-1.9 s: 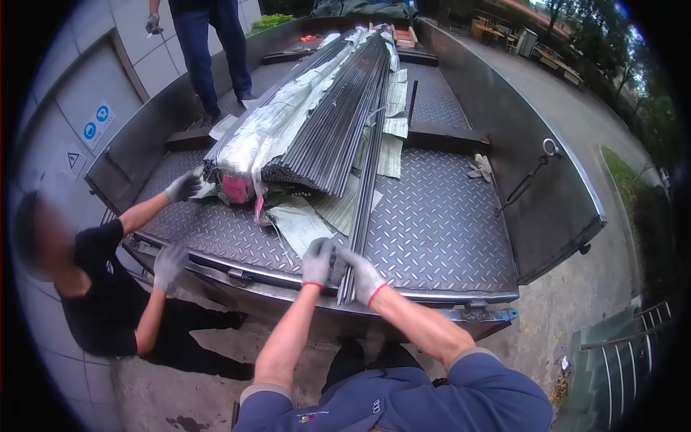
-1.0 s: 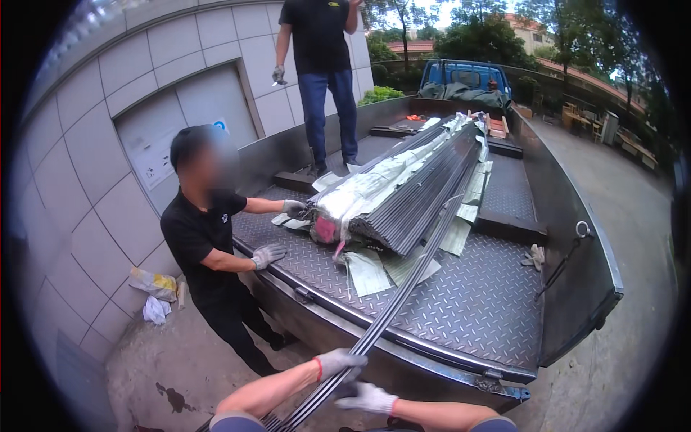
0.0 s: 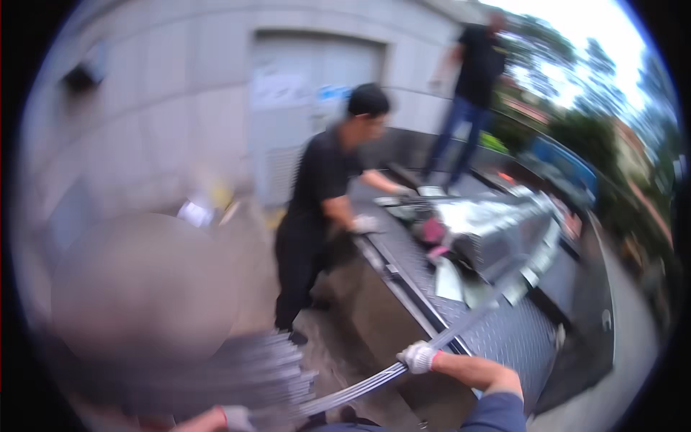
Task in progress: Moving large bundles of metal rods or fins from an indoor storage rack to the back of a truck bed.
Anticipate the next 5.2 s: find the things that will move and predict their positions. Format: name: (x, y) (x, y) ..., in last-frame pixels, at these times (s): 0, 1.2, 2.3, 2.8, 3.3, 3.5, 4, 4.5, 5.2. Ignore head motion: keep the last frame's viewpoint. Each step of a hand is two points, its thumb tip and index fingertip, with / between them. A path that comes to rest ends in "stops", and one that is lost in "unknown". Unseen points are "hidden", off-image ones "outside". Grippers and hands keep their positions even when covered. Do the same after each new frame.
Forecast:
bunch of long steel rods: (373, 382) (259, 381) (266, 388) (247, 393) (212, 397) (205, 398) (184, 391) (145, 379) hidden
left hand: (255, 426)/(254, 419) (196, 392)/(178, 383) (212, 378)/(215, 379) (227, 378)/(232, 378) (189, 383)/(195, 384) (208, 380)/(216, 380) (165, 380)/(173, 388) (197, 409)/(202, 407) (275, 399)/(280, 397)
right hand: (408, 366)/(407, 363) (317, 377)/(319, 366) (379, 360)/(376, 348) (339, 376)/(336, 361) (346, 383)/(341, 370) (289, 395)/(293, 380) (268, 389)/(268, 374) (187, 381)/(186, 369) (326, 411)/(335, 414)

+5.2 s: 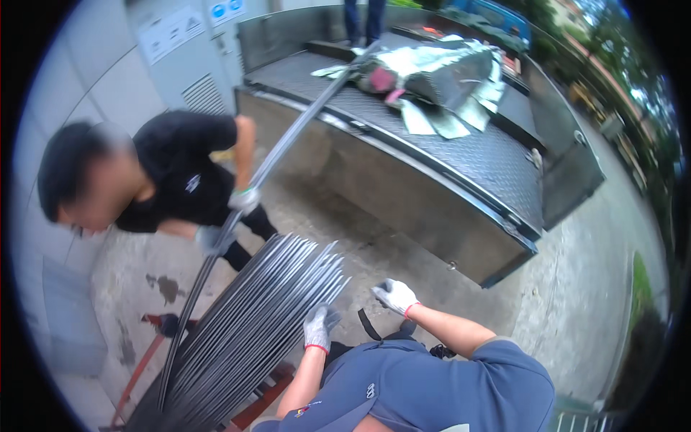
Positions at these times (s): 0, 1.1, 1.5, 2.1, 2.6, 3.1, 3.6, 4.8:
thin white packing strap: hidden (471, 78) (471, 78) (474, 78) (466, 93) (482, 88) hidden hidden
left hand: (321, 308)/(324, 304) (428, 145)/(426, 141) (427, 146)/(426, 143) (419, 146)/(418, 144) (414, 150)/(415, 147) (414, 149)/(415, 146) (416, 150)/(418, 146) (420, 147)/(419, 144)
right hand: (372, 291)/(380, 291) (473, 190)/(463, 191) (464, 150)/(455, 153) (466, 89)/(468, 81) (469, 97)/(468, 98) (481, 97)/(480, 97) (490, 73)/(491, 75) (444, 108)/(441, 114)

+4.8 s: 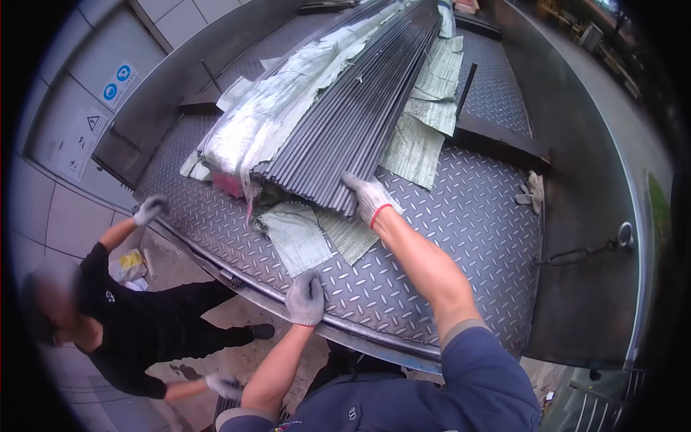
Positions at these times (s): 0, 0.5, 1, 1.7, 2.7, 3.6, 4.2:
bunch of long steel rods: (389, 117) (408, 115) (366, 232) (286, 420) outside outside outside
left hand: (315, 280)/(315, 274) (316, 281)/(316, 276) (326, 260)/(335, 262) outside outside/(248, 427) outside outside
right hand: (347, 174)/(350, 175) (380, 170)/(380, 179) (325, 313)/(324, 326) (335, 377)/(305, 376) (275, 427)/(266, 417) (282, 406)/(274, 396) (289, 402)/(276, 389)

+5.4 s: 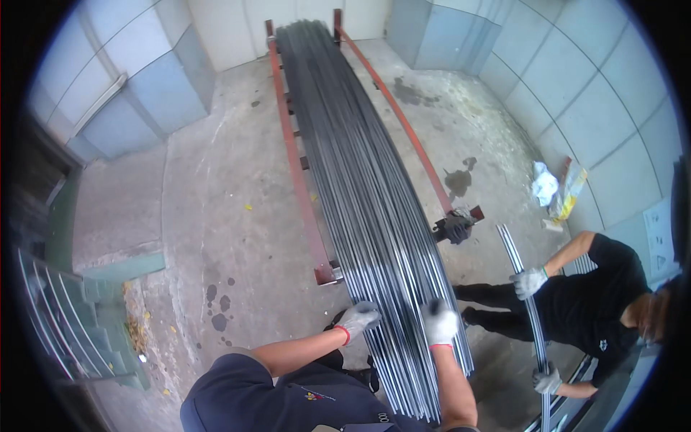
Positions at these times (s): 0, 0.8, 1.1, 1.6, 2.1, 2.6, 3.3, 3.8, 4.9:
left hand: (376, 313)/(376, 309) (396, 419)/(396, 417) outside outside outside outside outside outside outside
right hand: (422, 308)/(434, 303) outside outside outside outside outside outside outside outside

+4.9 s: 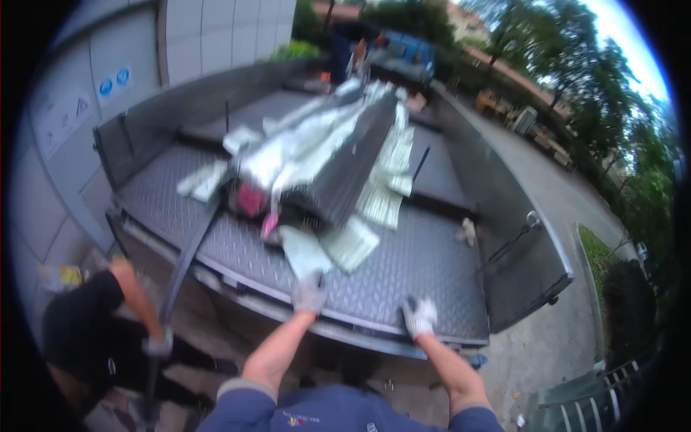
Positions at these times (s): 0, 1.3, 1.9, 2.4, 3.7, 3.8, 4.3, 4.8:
bunch of long steel rods: hidden (392, 176) (383, 173) (385, 177) (377, 210) (373, 219) (363, 228) (322, 347)
left hand: (323, 279)/(321, 273) (304, 282)/(300, 280) (303, 284)/(298, 282) (304, 283)/(300, 281) (360, 278)/(356, 288) (358, 286)/(348, 290) (342, 290)/(328, 288) (312, 394)/(305, 393)
right hand: (405, 302)/(412, 297) (365, 219)/(363, 223) (350, 212)/(353, 219) (359, 209)/(355, 209) (313, 337)/(311, 346) (306, 349)/(302, 358) (284, 353)/(279, 350) outside

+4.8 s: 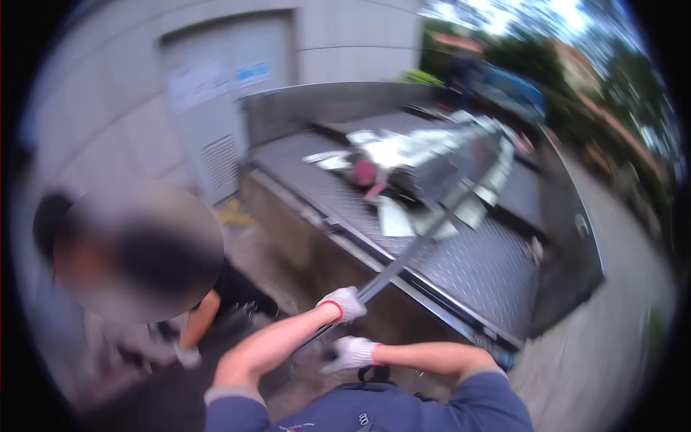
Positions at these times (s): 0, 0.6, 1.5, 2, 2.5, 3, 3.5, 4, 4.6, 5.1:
bunch of long steel rods: (389, 272) (294, 361) (240, 385) (251, 380) (241, 388) (205, 401) (189, 408) (164, 418) hidden hidden
left hand: (360, 307)/(354, 309) (283, 376)/(285, 366) (222, 390)/(226, 392) (195, 389)/(197, 388) (225, 376)/(230, 372) (181, 398)/(186, 394) (172, 403)/(179, 400) (214, 423)/(216, 424) (251, 371)/(252, 366) (410, 349)/(412, 344)
right hand: (322, 366)/(327, 354) (394, 292)/(380, 283) (313, 348)/(308, 339) (356, 312)/(351, 302) (313, 352)/(308, 341) (294, 365)/(295, 353) (300, 362)/(304, 352) (204, 398)/(199, 385) (283, 361)/(296, 354) (465, 364)/(464, 362)

